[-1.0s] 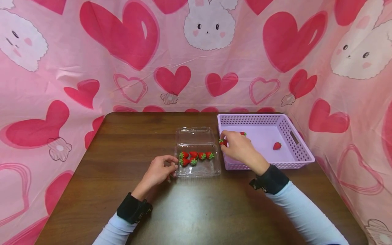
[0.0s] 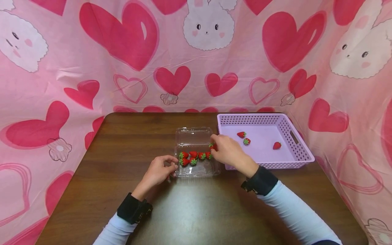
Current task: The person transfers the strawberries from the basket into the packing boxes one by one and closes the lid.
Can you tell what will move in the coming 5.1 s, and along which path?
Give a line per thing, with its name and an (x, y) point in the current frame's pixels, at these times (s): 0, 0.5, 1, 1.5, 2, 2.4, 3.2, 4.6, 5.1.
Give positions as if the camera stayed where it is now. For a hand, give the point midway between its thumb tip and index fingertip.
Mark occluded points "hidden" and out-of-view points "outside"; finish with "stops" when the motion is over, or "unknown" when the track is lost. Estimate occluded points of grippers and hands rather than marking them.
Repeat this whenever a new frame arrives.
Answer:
red strawberry: (213, 146) (210, 148) (208, 151) (205, 154) (200, 157) (200, 160) (199, 162) stops
right hand: (211, 147) (209, 149) (207, 151) (202, 155) (198, 159) (198, 162) (199, 164) (204, 155) (212, 148)

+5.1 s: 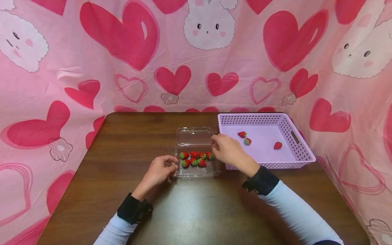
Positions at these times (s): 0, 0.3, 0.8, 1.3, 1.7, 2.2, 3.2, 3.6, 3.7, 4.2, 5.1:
right hand: (213, 148) (219, 143) (229, 138) (238, 135) (241, 134) (246, 136) (248, 139) (247, 140) (248, 140) (247, 142) (250, 146)

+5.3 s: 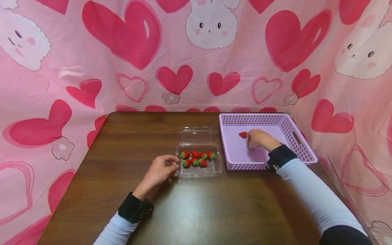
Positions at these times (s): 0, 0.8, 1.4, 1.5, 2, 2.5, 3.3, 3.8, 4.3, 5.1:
red strawberry: (249, 144) (246, 145) (244, 145) (244, 145) (240, 145) (239, 144) (233, 144) (228, 145) (224, 146) (218, 150)
right hand: (251, 146) (248, 147) (245, 147) (244, 147) (241, 147) (240, 146) (232, 146) (227, 148) (223, 148) (216, 153)

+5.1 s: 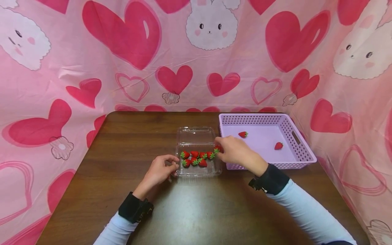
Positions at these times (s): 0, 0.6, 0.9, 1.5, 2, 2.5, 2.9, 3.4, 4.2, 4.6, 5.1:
red strawberry: (218, 150) (215, 153) (212, 157) (210, 161) stops
right hand: (216, 152) (213, 157) (211, 160) (209, 163) (210, 163) (210, 166) (209, 166) (211, 166) (212, 152) (216, 148) (225, 141)

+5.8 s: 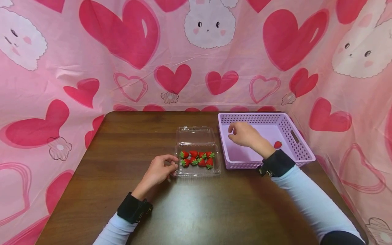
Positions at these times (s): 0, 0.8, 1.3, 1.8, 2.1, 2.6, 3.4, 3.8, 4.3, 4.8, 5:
right hand: (230, 135) (237, 132) (239, 132) (241, 131) (241, 132) stops

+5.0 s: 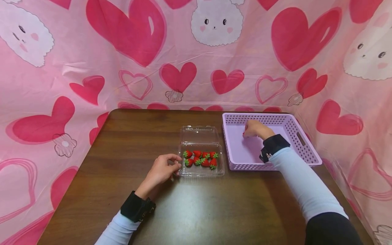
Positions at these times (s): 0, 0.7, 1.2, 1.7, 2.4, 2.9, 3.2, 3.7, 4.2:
red strawberry: (245, 135) (245, 134) (243, 135) (240, 137) (236, 137) (232, 138) (229, 138) (223, 141) (216, 146)
right hand: (246, 135) (245, 135) (244, 137) (241, 139) (237, 139) (233, 140) (229, 140) (223, 144) (215, 150)

